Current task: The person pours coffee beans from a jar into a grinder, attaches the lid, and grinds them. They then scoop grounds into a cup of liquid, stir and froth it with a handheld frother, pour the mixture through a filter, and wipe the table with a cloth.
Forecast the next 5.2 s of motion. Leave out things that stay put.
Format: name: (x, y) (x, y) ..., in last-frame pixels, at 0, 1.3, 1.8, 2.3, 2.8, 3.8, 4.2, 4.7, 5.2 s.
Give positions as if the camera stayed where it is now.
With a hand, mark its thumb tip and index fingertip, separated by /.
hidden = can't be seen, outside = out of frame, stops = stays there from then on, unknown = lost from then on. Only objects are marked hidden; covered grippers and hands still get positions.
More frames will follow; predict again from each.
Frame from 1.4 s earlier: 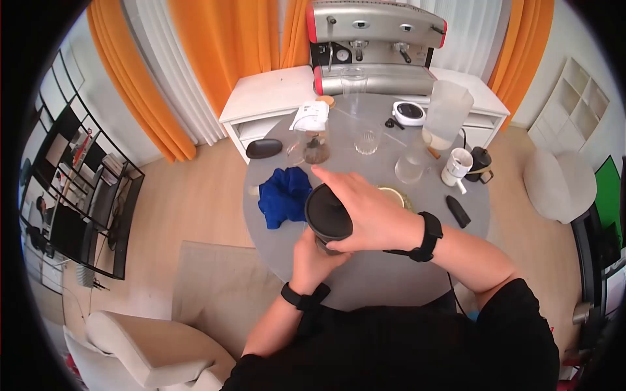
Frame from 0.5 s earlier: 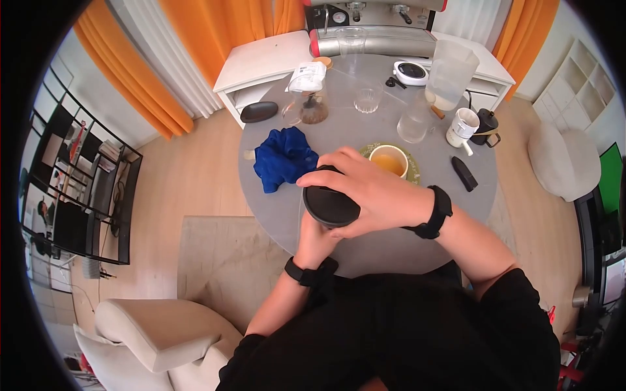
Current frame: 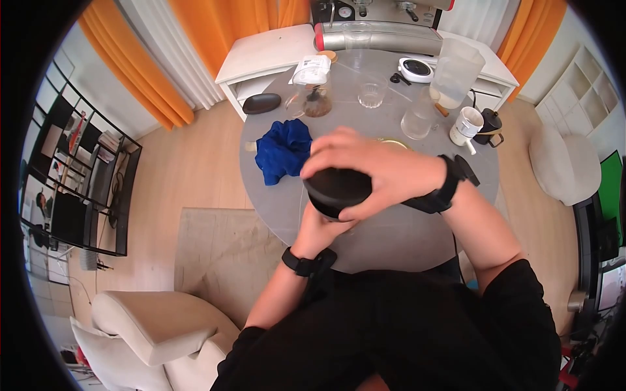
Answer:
black coffee grinder body: (331, 203) (347, 225) (377, 198) (411, 134) (407, 135) (411, 140) (412, 138) stops
clear glass grinder jar: (328, 215) hidden (342, 224) (318, 178) (379, 102) (431, 106) (437, 108) (440, 106) (434, 101)
round black grinder lid: (338, 183) (446, 206) stops
left hand: (359, 219)/(344, 184) (344, 226)/(334, 198) (363, 241)/(342, 188) (335, 209)/(311, 152) (363, 119)/(388, 70) (412, 91)/(449, 97) (418, 92)/(453, 94) (420, 92)/(455, 94) (414, 91)/(450, 93)
right hand: (348, 215)/(307, 176) (348, 257)/(360, 159) (376, 247)/(386, 148) (401, 166)/(422, 103) (401, 167)/(414, 111) (401, 162)/(417, 109) (404, 163)/(419, 110) (404, 162)/(421, 110) (407, 162)/(424, 109)

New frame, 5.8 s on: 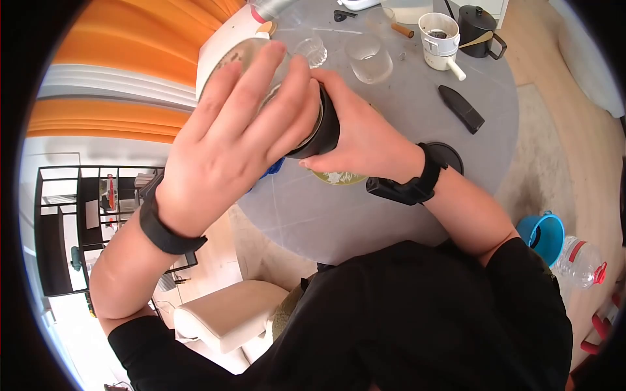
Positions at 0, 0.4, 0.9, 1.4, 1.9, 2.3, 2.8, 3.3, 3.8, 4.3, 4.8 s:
black coffee grinder body: (318, 127) (320, 127) (323, 126) (326, 126) (330, 138) (297, 118) (294, 108) (291, 111) (248, 179) (313, 203) (312, 212)
clear glass grinder jar: (256, 86) (255, 96) (251, 103) (246, 88) (247, 93) (207, 127) (281, 213) (288, 212) (318, 212) (319, 220) hidden
left hand: (246, 104)/(299, 68) (272, 125)/(308, 87) (274, 134)/(305, 90) (272, 114)/(299, 69) (269, 125)/(307, 82) (224, 173)/(194, 107) (301, 222)/(253, 190) (310, 224)/(259, 190) (334, 236)/(302, 189) (341, 237)/(310, 189) (335, 241)/(313, 199)
right hand: (307, 161)/(303, 79) (303, 157)/(294, 84) (303, 165)/(294, 82) (308, 155)/(298, 74) (306, 156)/(297, 79) (304, 162)/(291, 76) (291, 146)/(293, 67) (289, 149)/(289, 69) (266, 242)/(241, 123) (303, 258)/(268, 179) (319, 238)/(287, 178)

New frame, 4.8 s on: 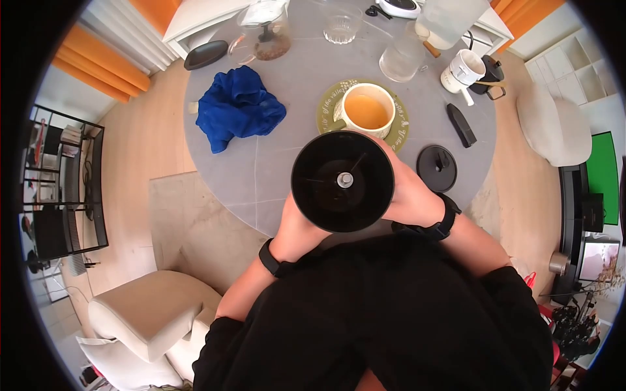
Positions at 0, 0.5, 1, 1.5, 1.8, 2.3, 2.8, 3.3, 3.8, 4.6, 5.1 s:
round black grinder lid: (436, 168) (436, 168) (444, 159) (347, 178) (355, 175) (350, 178) (352, 175) (369, 161) stops
small black grinder crank piece: (442, 159) (442, 159) hidden hidden hidden hidden (327, 184) (344, 195) (300, 219) (299, 221) (291, 233)
left hand: (349, 220)/(333, 169) (345, 212)/(333, 175) (350, 218)/(333, 165) (353, 216)/(329, 159) (353, 214)/(330, 159) (354, 212)/(330, 156) stops
right hand: (354, 212)/(347, 132) (440, 182)/(457, 141) (438, 179)/(444, 142) (348, 241)/(303, 138) (357, 229)/(307, 136) (350, 231)/(299, 148) (365, 204)/(343, 144) (381, 177)/(353, 157) (376, 193)/(340, 192) (369, 199)/(334, 189) (361, 202)/(391, 198)

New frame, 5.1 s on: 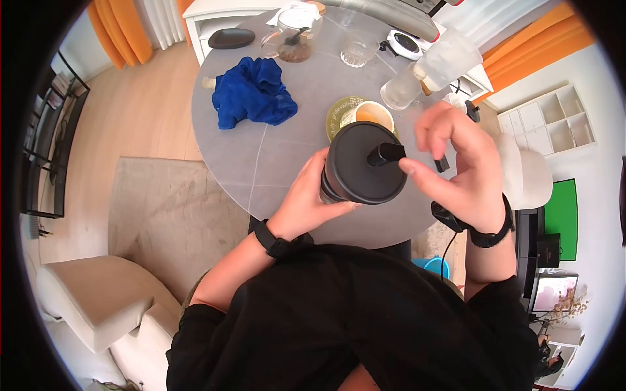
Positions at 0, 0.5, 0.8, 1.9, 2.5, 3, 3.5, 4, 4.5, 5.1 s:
black coffee grinder body: (360, 170) (361, 169) (359, 169) (356, 171) (350, 174) (344, 173) (347, 174) (335, 173) (337, 178) (340, 180)
round black grinder lid: (368, 162) (370, 160) (367, 159) (363, 156) (354, 156) (347, 149) (348, 151) (335, 167) (338, 174) (342, 176)
small black grinder crank piece: (386, 153) (386, 150) (385, 151) (372, 149) (353, 144) (347, 130) (348, 138) (334, 164) (331, 173) (335, 173)
left hand: (355, 206)/(340, 149) (345, 210)/(336, 150) (346, 210)/(337, 152) (347, 213)/(340, 158) (347, 214)/(344, 168) (351, 217)/(351, 172) (355, 215)/(355, 174) (344, 217)/(340, 173) (343, 208)/(339, 177) (345, 208)/(344, 176)
right hand: (404, 161)/(430, 156) (382, 208)/(366, 104) (359, 213)/(366, 105) (354, 207)/(360, 114) (352, 216)/(342, 148) (358, 213)/(351, 133) (355, 212)/(362, 130) (347, 208)/(347, 129) (354, 212)/(363, 131) (346, 214)/(348, 141)

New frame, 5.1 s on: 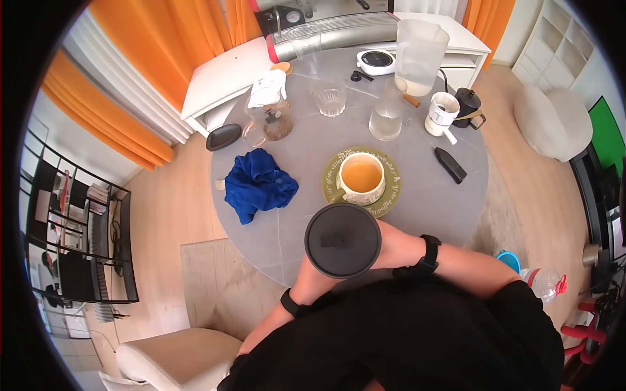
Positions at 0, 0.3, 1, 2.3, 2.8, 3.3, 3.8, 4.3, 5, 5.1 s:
black coffee grinder body: (341, 244) (340, 243) (333, 247) (326, 245) (328, 245) (348, 252) (344, 247) (348, 252) stops
round black grinder lid: (342, 240) (341, 238) (336, 244) (328, 239) (330, 240) (353, 250) (344, 243) (350, 248) stops
left hand: (358, 264)/(349, 236) (358, 271)/(350, 229) (344, 264)/(345, 232) (354, 263)/(342, 234) (351, 259)/(340, 231) (353, 274)/(367, 232) (363, 265)/(355, 231) (375, 267)/(367, 231) (372, 262)/(364, 230) (373, 257)/(363, 222)
right hand: (350, 276)/(333, 210) (388, 252)/(358, 174) (340, 236)/(331, 233) (319, 265)/(343, 234) (321, 261)/(357, 249) (370, 280)/(343, 275) (338, 269)/(337, 245) (339, 268)/(350, 248) (342, 254)/(362, 246) (341, 259)/(359, 248)

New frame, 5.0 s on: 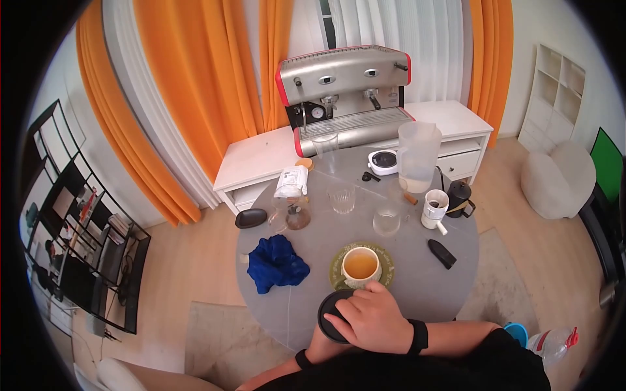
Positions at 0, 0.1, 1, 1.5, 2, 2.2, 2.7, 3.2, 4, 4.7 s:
black coffee grinder body: (343, 319) (344, 319) (345, 320) (349, 294) (363, 329) (355, 311) (356, 337) (353, 308) (364, 340) (353, 310)
clear glass grinder jar: hidden hidden hidden (329, 304) hidden hidden hidden hidden hidden (337, 331)
round black grinder lid: (345, 316) (346, 316) (347, 317) (355, 287) (367, 326) (361, 302) (361, 334) (359, 302) (370, 335) (360, 298)
small black grinder crank piece: hidden hidden hidden hidden (370, 326) (369, 322) (365, 314) (361, 306) (379, 333) (366, 301)
left hand: (364, 333)/(359, 307) (363, 329)/(357, 301) (362, 339)/(364, 306) (361, 306)/(333, 279) (358, 364)/(371, 313) (368, 340)/(353, 293) (348, 371)/(372, 315) (368, 326)/(344, 291) (354, 371)/(373, 323) (359, 338)/(347, 294)
right hand: (331, 318)/(347, 314) (330, 320)/(344, 314) (331, 322)/(346, 314) (343, 283)/(366, 279) (369, 341)/(373, 320) (356, 312)/(381, 299) (364, 356)/(335, 336) (349, 312)/(356, 295) (377, 351)/(373, 330) (359, 324)/(376, 301)

